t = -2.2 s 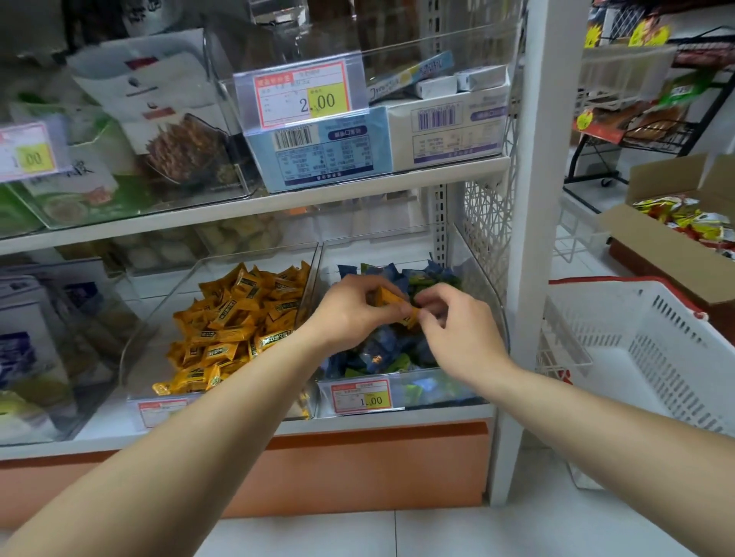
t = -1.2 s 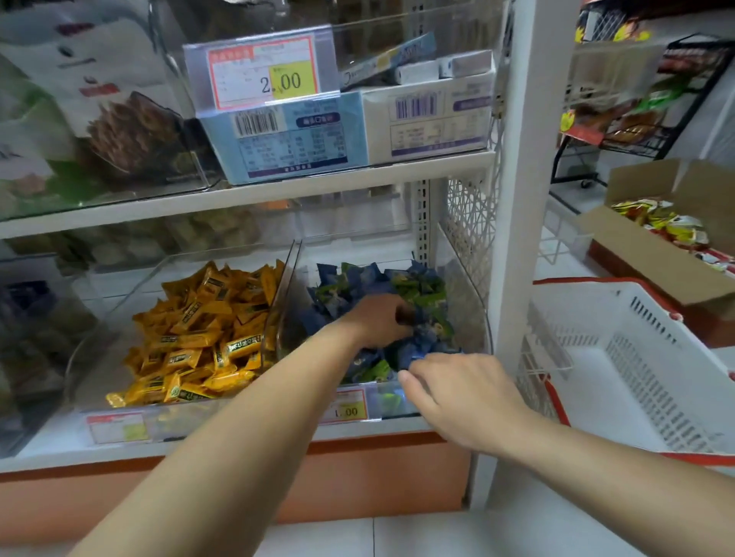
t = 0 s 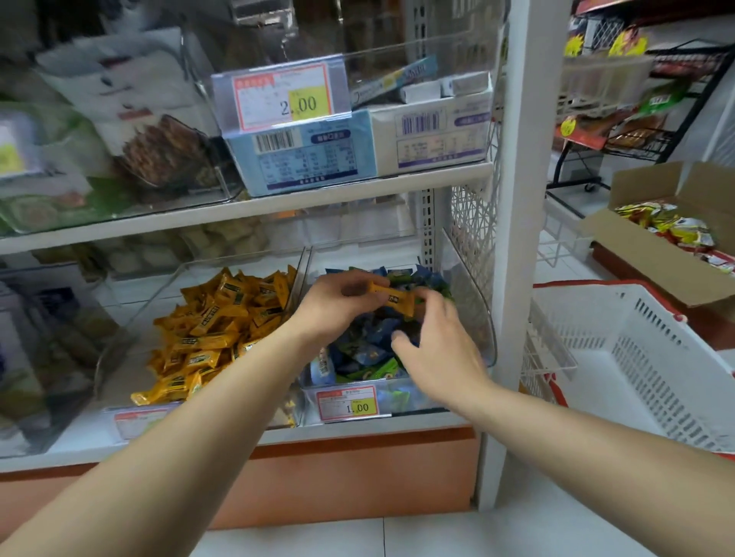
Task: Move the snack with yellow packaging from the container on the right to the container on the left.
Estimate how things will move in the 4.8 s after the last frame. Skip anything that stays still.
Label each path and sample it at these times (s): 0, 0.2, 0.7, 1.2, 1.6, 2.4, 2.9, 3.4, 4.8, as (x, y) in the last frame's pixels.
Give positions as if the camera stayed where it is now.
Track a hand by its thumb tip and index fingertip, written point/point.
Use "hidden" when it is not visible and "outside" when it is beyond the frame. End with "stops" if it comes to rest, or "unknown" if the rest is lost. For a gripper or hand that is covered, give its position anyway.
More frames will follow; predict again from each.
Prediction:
yellow snack packet: (393, 299) (355, 307) hidden hidden hidden hidden hidden hidden hidden
yellow snack packet: hidden hidden hidden hidden (388, 298) (311, 296) hidden hidden hidden
left hand: (386, 293)/(390, 282) (368, 314)/(363, 294) (311, 325)/(305, 295) (319, 350)/(294, 293) (315, 344)/(295, 292) (311, 300)/(308, 277) (299, 319)/(274, 295) (307, 341)/(283, 298) (300, 340)/(284, 307)
right hand: (394, 328)/(410, 293) (361, 310)/(361, 295) (401, 316)/(394, 311) (375, 346)/(373, 324) (368, 316)/(370, 290) (331, 312)/(325, 285) (333, 330)/(331, 316) (359, 339)/(372, 319) (353, 334)/(353, 331)

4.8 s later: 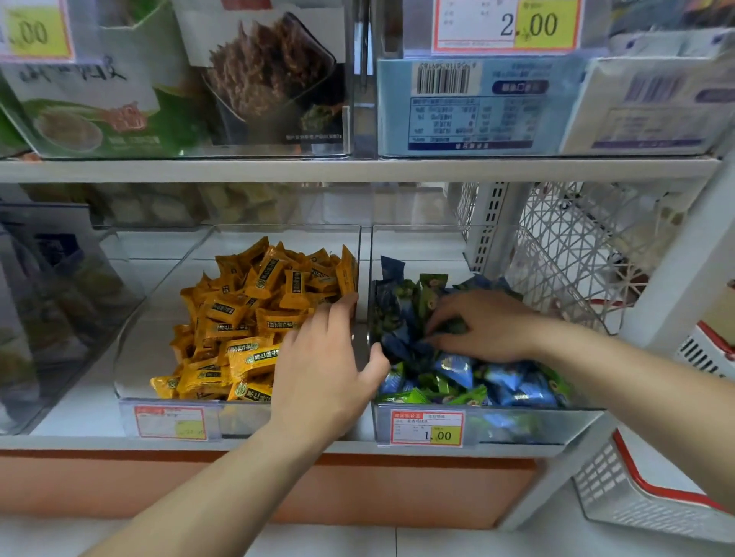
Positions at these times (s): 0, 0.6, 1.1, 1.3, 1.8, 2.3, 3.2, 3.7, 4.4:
yellow snack packet: hidden hidden hidden hidden hidden hidden (411, 315) (414, 295) (419, 263)
left hand: (377, 343)/(354, 299) (380, 345)/(358, 299) (372, 345)/(356, 300) (374, 345)/(356, 298) (375, 344)/(354, 296) (375, 343)/(355, 296) (380, 345)/(356, 292) (424, 305)/(434, 294) (413, 237)/(413, 241)
right hand: (426, 340)/(421, 334) (388, 279)/(397, 266) (381, 352)/(375, 337) (387, 342)/(394, 330) (435, 289)/(443, 256) (420, 318)/(438, 290) (447, 272)/(446, 264) (493, 356)/(491, 336) (496, 338)/(490, 317)

